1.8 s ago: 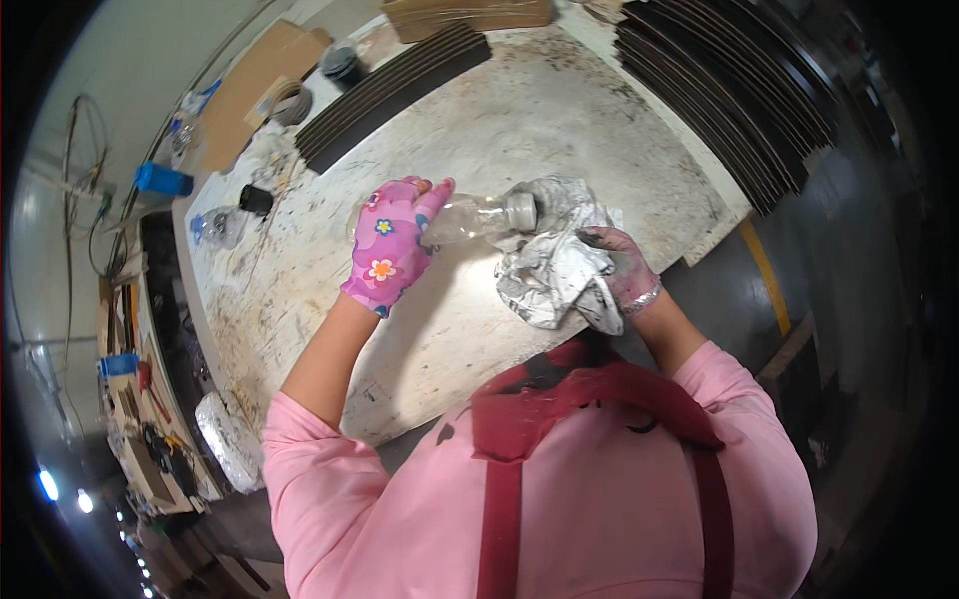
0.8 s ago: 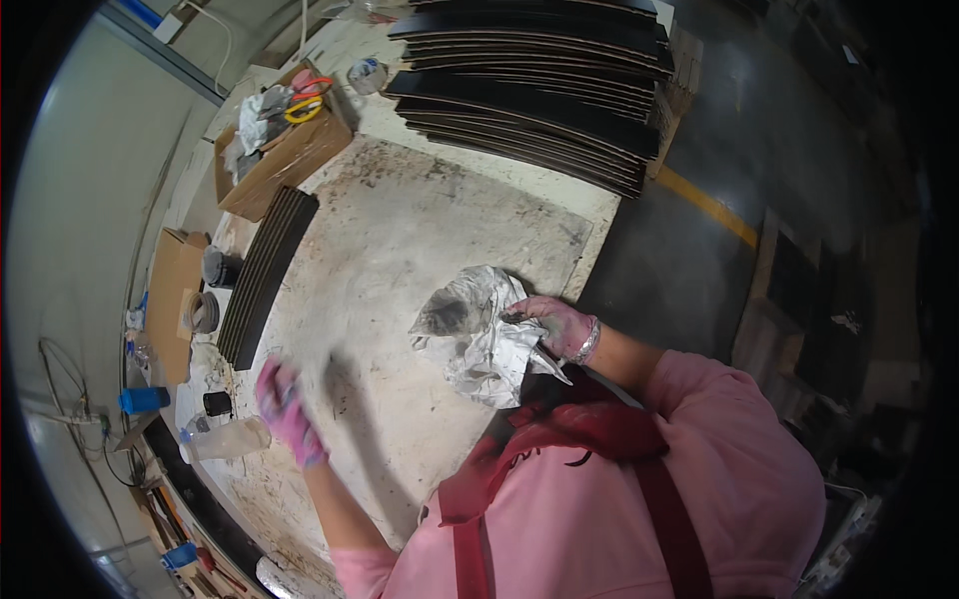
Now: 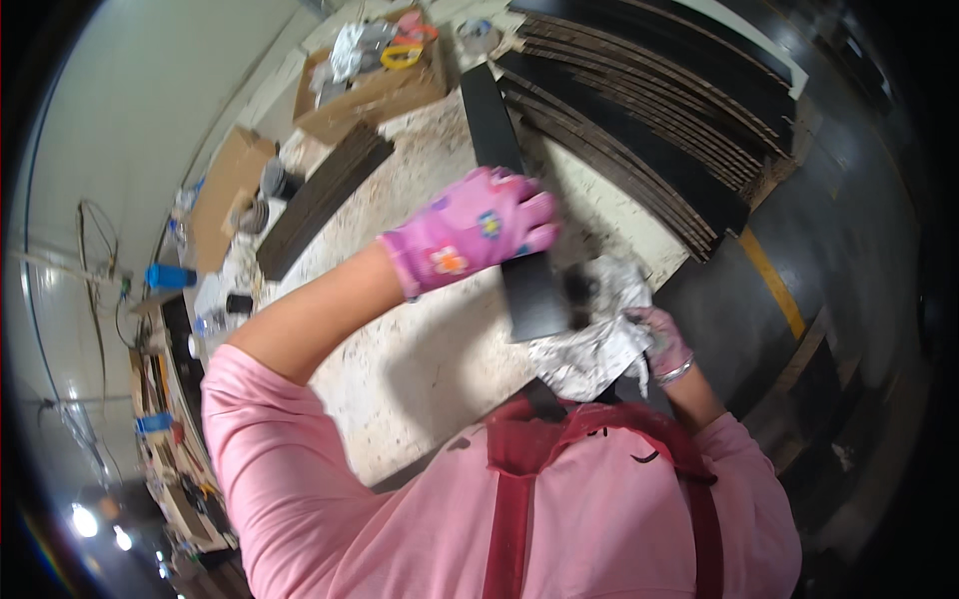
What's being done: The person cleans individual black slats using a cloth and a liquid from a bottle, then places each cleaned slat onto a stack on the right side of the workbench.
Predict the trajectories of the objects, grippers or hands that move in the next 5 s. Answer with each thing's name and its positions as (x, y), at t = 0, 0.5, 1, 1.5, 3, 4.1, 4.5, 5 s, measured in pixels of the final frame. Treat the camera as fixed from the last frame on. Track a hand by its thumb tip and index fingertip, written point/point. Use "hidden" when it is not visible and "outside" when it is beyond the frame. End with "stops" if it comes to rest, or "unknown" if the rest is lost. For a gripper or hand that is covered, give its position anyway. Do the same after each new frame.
stained white cloth: (596, 332) (621, 272) (445, 275) (505, 181) (496, 198) (496, 200) (517, 179) (515, 175)
black slat: (509, 202) (421, 295) (432, 291) (438, 298) (434, 296) (441, 284) (445, 273) (441, 268)
left hand: (517, 234)/(550, 221) (380, 363)/(359, 339) (425, 379)/(397, 364) (424, 399)/(391, 379) (423, 399)/(387, 378) (442, 336)/(424, 293) stops
right hand: (636, 315)/(622, 313) (673, 254)/(658, 240) (420, 314)/(415, 303) (455, 183)/(452, 171) (457, 212)/(454, 194) (436, 216)/(434, 195) (451, 207)/(448, 188) (450, 162)/(459, 152)

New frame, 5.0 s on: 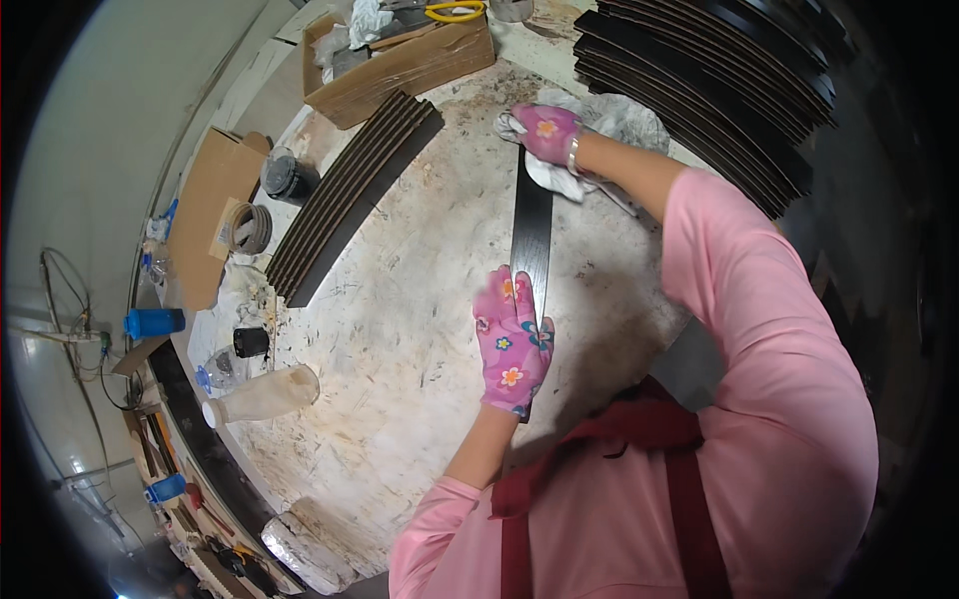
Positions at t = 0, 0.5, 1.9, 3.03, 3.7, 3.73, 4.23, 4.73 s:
stained white cloth: (592, 144) (606, 147) (685, 261) (686, 266) (683, 256) (685, 257) (679, 255) (555, 332)
black slat: (530, 252) (529, 263) (703, 95) (700, 85) stops
black slat: (360, 202) (360, 202) hidden (372, 192) (434, 234) (435, 236) (512, 308) (507, 329)
small stack of black slats: (348, 190) (348, 190) (348, 190) (349, 183) (407, 214) stops
left hand: (546, 322)/(521, 276) (543, 320)/(518, 277) (656, 80)/(691, 50) (354, 240)/(309, 189) (437, 292)/(404, 250) (434, 294)/(406, 253) (472, 352)/(461, 332) (488, 418)/(442, 404)
right hand: (517, 132)/(522, 121) (552, 111)/(564, 107) (652, 250)/(642, 230) (669, 251)/(661, 229) (663, 242)/(656, 227) (662, 241)/(656, 226) (657, 230)/(648, 217) (523, 351)/(502, 320)

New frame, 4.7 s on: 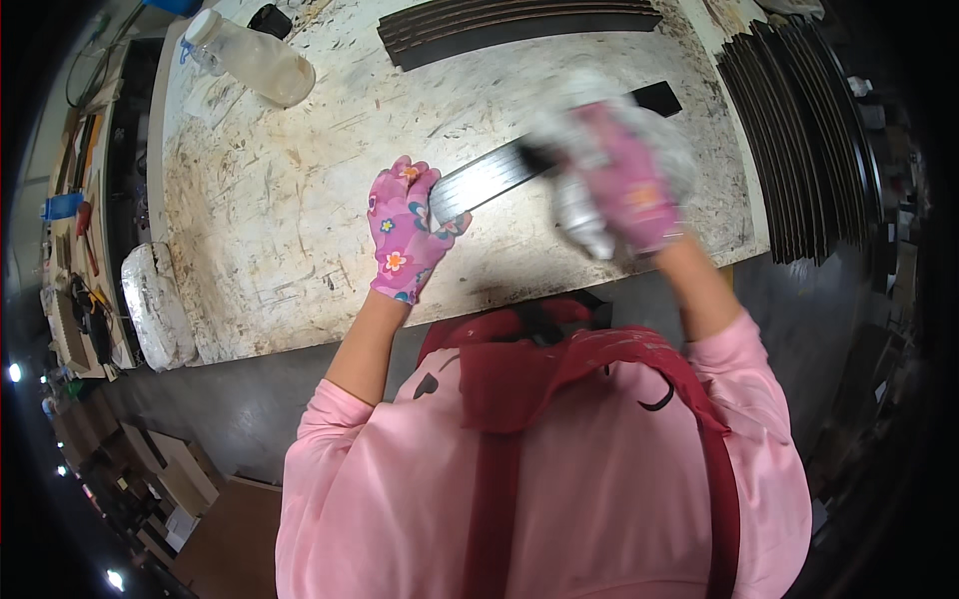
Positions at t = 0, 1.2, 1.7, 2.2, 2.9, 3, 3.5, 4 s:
stained white cloth: (611, 165) (589, 155) (717, 151) (636, 145) (666, 132) (590, 150) (700, 128) (561, 175)
black slat: (547, 147) (546, 152) (548, 154) (531, 159) (526, 155) (528, 161) (528, 168) (517, 177)
left hand: (464, 220)/(432, 173) (443, 228)/(430, 183) (436, 234)/(413, 175) (435, 225)/(415, 177) (408, 218)/(443, 243) (408, 229)/(444, 244) (400, 242)/(447, 266) (403, 239)/(448, 249)
right hand: (571, 160)/(570, 122) (497, 167)/(500, 138) (688, 93)/(700, 91) (640, 105)/(658, 101) (659, 94)/(664, 78) (523, 186)/(516, 150) (675, 68)/(686, 65) (502, 204)/(492, 171)

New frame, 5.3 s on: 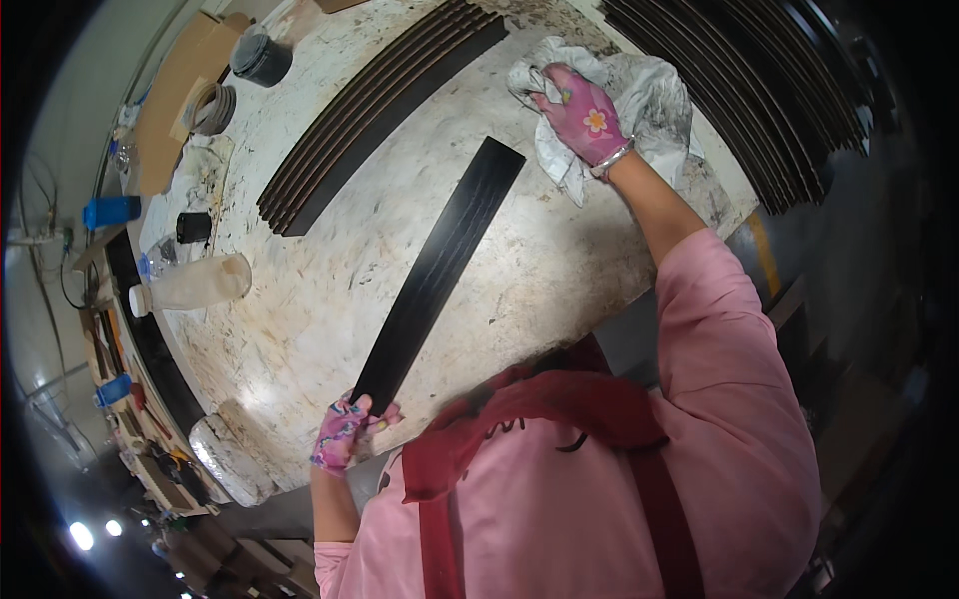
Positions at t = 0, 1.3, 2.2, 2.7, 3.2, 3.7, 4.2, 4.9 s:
stained white cloth: (607, 115) (652, 192) (656, 188) (652, 190) (655, 187) (654, 191) (649, 181) (466, 191)
black slat: (442, 267) (671, 3) (740, 46) stops
black slat: (382, 120) (382, 120) (382, 120) (394, 113) (396, 110) (408, 153) (432, 201) (435, 213)
left hand: (374, 400)/(381, 390) outside (589, 33)/(567, 25) (372, 172)/(358, 120) (366, 154)/(359, 126) (394, 167)/(386, 143) (346, 327)/(315, 303) (378, 322)/(321, 289)
right hand: (534, 96)/(545, 73) (582, 213)/(580, 181) (588, 219)/(590, 184) (591, 219)/(593, 186) (594, 213)/(598, 183) (597, 213)/(599, 182) (611, 151)/(625, 124) (414, 254)/(397, 234)

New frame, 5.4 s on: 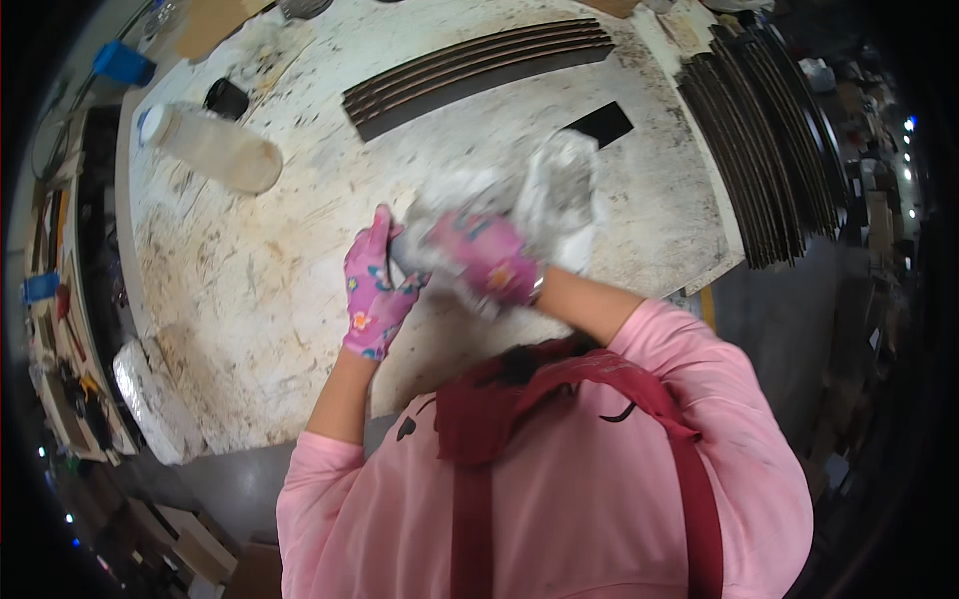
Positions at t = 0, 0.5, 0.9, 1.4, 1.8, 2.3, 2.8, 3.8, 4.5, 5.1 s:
clear plastic bottle with white cap: (214, 148) (214, 148) (202, 144) (486, 210) (480, 206) (441, 193) (245, 139) (254, 143) stops
stained white cloth: (512, 210) (647, 179) (621, 233) (567, 255) (558, 258) (576, 260) (635, 183) (554, 201) (568, 182) (646, 140)
black slat: (506, 187) (506, 196) (506, 196) (506, 196) (506, 196) (506, 196) (506, 196) (515, 206) (515, 208) (520, 200)
left hand: (416, 270)/(385, 207) (363, 274)/(301, 223) (245, 153)/(186, 149) (424, 232)/(460, 155) (395, 213)/(484, 154) (414, 225)/(397, 152) (284, 149)/(239, 137) (445, 281)/(436, 239) (438, 284)/(434, 241) (434, 285)/(433, 243)
right hand: (457, 256)/(430, 229) (661, 137)/(653, 121) (584, 290)/(589, 236) (590, 232)/(574, 216) (583, 291)/(587, 250) (643, 246)/(625, 224) (641, 141)/(637, 128) (495, 216)/(484, 182) (521, 196)/(513, 179) (611, 124)/(616, 110)

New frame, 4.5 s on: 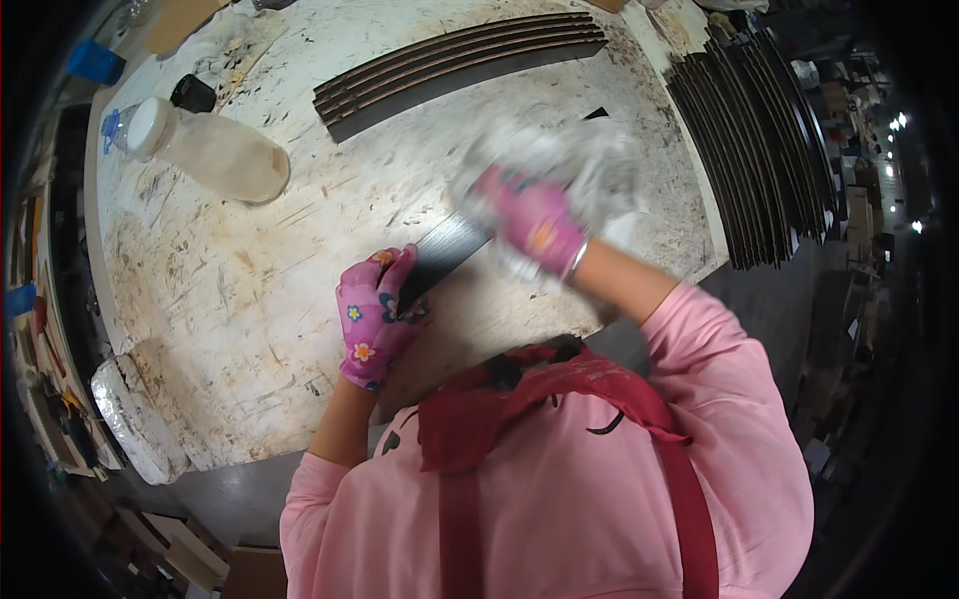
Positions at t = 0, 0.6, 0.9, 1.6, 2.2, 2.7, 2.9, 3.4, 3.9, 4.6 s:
stained white cloth: (551, 183) (633, 137) (600, 156) (629, 147) (650, 162) (654, 170) (642, 167) (661, 162) (629, 146) (647, 167)
black slat: (494, 210) (500, 201) (492, 205) (502, 201) (507, 195) (501, 194) (501, 192) (503, 196) (493, 200) (494, 196)
right hand: (501, 198)/(493, 180) (596, 119)/(601, 105) (569, 146)/(566, 122) (578, 145)/(574, 123) (617, 142)/(621, 120) (616, 137)/(619, 117) (603, 146)/(606, 123) (626, 122)/(633, 115) (588, 132)/(588, 114) (608, 135)/(614, 120)

